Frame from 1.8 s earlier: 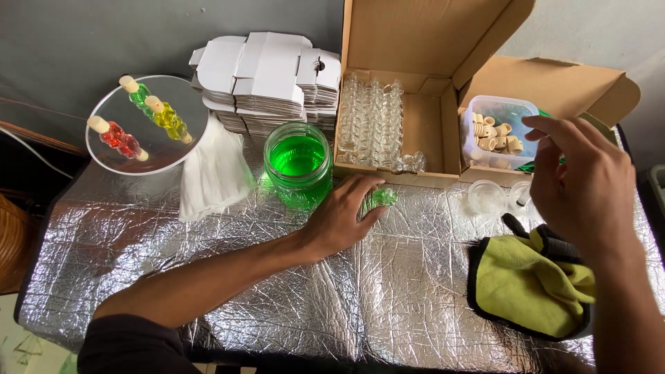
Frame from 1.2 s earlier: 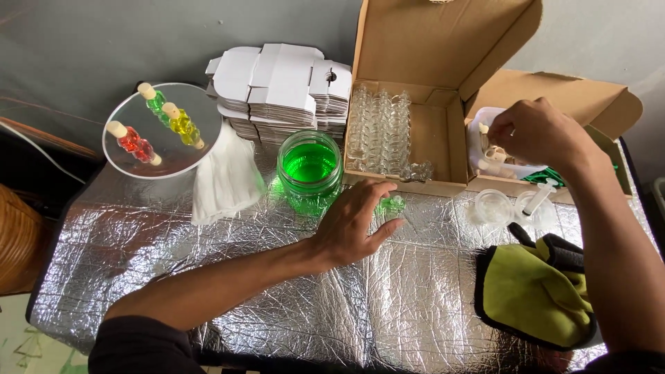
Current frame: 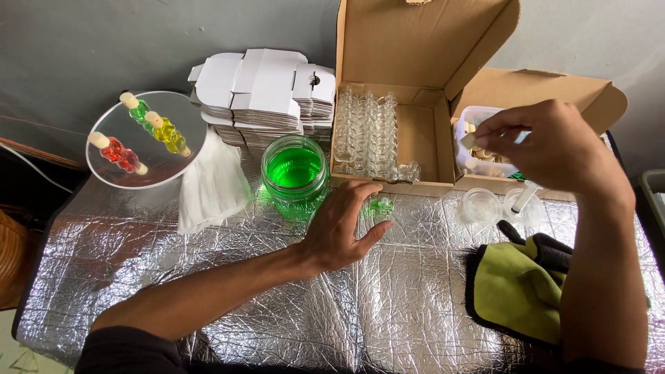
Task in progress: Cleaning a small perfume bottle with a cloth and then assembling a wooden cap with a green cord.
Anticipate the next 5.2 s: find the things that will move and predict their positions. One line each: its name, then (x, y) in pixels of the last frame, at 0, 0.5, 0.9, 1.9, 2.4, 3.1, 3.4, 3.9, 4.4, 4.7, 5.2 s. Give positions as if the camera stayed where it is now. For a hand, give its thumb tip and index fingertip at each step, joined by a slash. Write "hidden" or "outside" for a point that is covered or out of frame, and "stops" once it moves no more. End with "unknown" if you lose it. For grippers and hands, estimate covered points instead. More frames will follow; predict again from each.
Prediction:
ribbed wooden cap: (469, 140) (445, 187) (426, 223) stops
left hand: (390, 226)/(379, 187) (394, 248)/(396, 223) (394, 250)/(393, 238) (396, 287)/(421, 257) (399, 284)/(426, 248) (398, 280)/(420, 248) stops
right hand: (482, 145)/(480, 140) (397, 228)/(399, 230) (470, 182)/(449, 179) (470, 146)/(485, 135) (478, 142)/(476, 134) (499, 133)/(477, 134) (490, 128)/(481, 139) (480, 131)/(488, 147) (506, 117)/(489, 115) (508, 122)/(493, 120) (497, 124)/(492, 121)

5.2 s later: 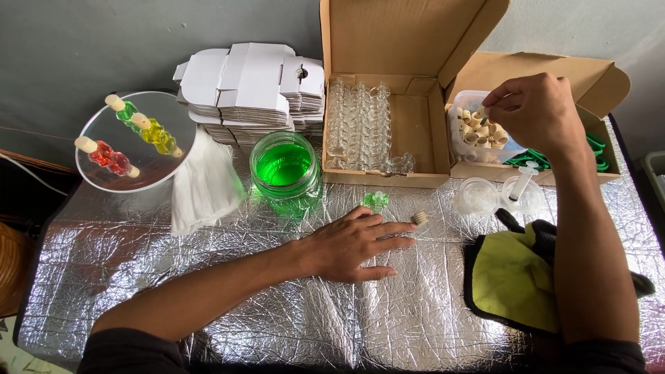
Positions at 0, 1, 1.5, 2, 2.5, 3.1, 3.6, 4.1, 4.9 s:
left hand: (393, 275)/(413, 241) (392, 275)/(413, 242) (392, 275)/(411, 243) (392, 275)/(412, 242) (392, 274)/(412, 243) (393, 274)/(413, 243) (407, 273)/(432, 226) (403, 272)/(413, 234) (401, 270)/(413, 237)
right hand: (492, 111)/(487, 108) (496, 108)/(476, 112) (493, 108)/(477, 115) (477, 127)/(472, 130) (491, 135)/(501, 134) (486, 131)/(498, 144) (498, 133)/(495, 140) (493, 135)/(503, 140) (498, 127)/(502, 130)

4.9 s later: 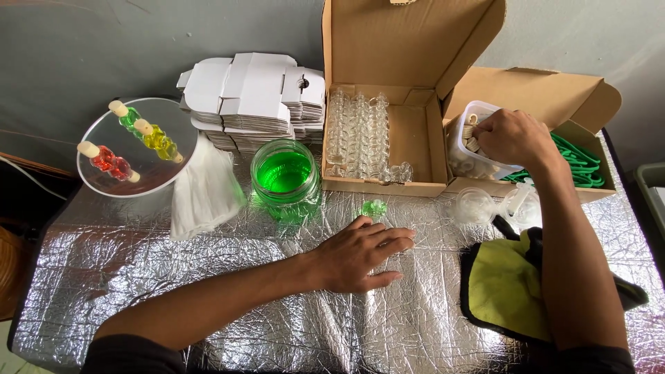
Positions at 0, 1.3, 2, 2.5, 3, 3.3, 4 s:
left hand: (399, 278)/(411, 245) (399, 279)/(411, 246) (399, 280)/(407, 249) (401, 280)/(408, 251) (400, 280)/(407, 250) (400, 280)/(407, 250) (371, 259)/(408, 264)
right hand: (494, 138)/(497, 141) (464, 170)/(466, 159) (474, 167)/(461, 159) (482, 159)/(473, 164) (464, 159)/(467, 165) (460, 158)/(473, 163) (462, 160)/(463, 148)

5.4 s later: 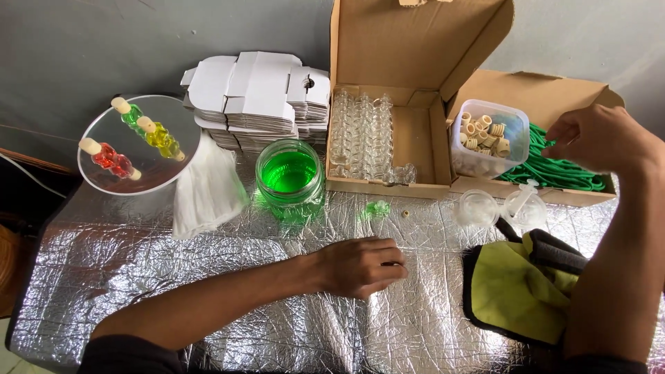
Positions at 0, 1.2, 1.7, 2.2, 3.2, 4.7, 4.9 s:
green cord: (551, 143) hidden hidden (554, 270) (453, 293) (469, 268) (471, 268)
left hand: (392, 279)/(403, 276) (396, 281)/(401, 281) (396, 280)/(399, 278) (386, 294)/(396, 287) (390, 283)/(390, 271) (367, 262)/(367, 263) (365, 260)/(358, 267)

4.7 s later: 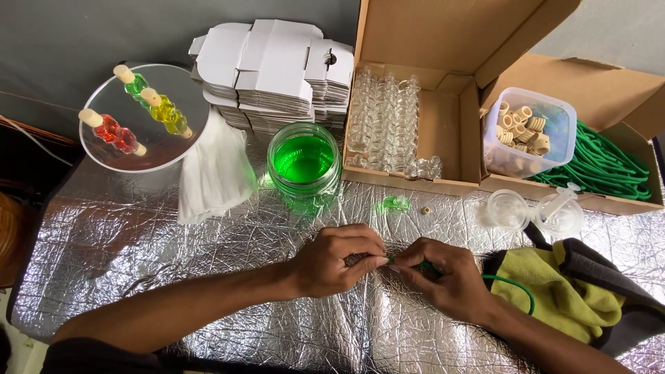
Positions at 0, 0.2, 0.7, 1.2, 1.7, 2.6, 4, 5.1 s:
green cord: (495, 277) (497, 278) (495, 278) (493, 279) (508, 282) stops
left hand: (382, 261)/(382, 262) (380, 259)/(371, 266) (378, 262)/(375, 265) (379, 276)/(382, 276) (381, 267)/(384, 265) (380, 269)/(381, 270) (376, 260)/(384, 241) (371, 245)/(388, 239)
right hand: (397, 274)/(396, 266) (402, 267)/(394, 257) (411, 275)/(396, 252) (393, 280)/(386, 275) (405, 270)/(395, 265) (400, 277)/(393, 262) (407, 255)/(409, 260) (407, 256)/(405, 258)

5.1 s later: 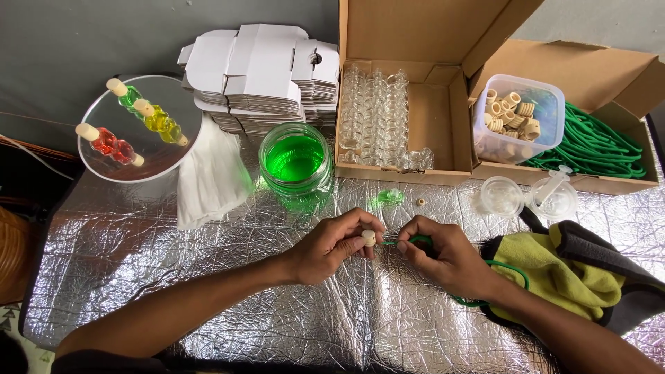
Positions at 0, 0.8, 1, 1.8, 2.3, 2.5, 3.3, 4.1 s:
ribbed wooden cap: (368, 238) (374, 243) (374, 243) (376, 247) stops
left hand: (365, 239)/(381, 232) (369, 244)/(383, 230) (370, 245)/(384, 230) (374, 259)/(383, 242) (377, 258)/(381, 251) stops

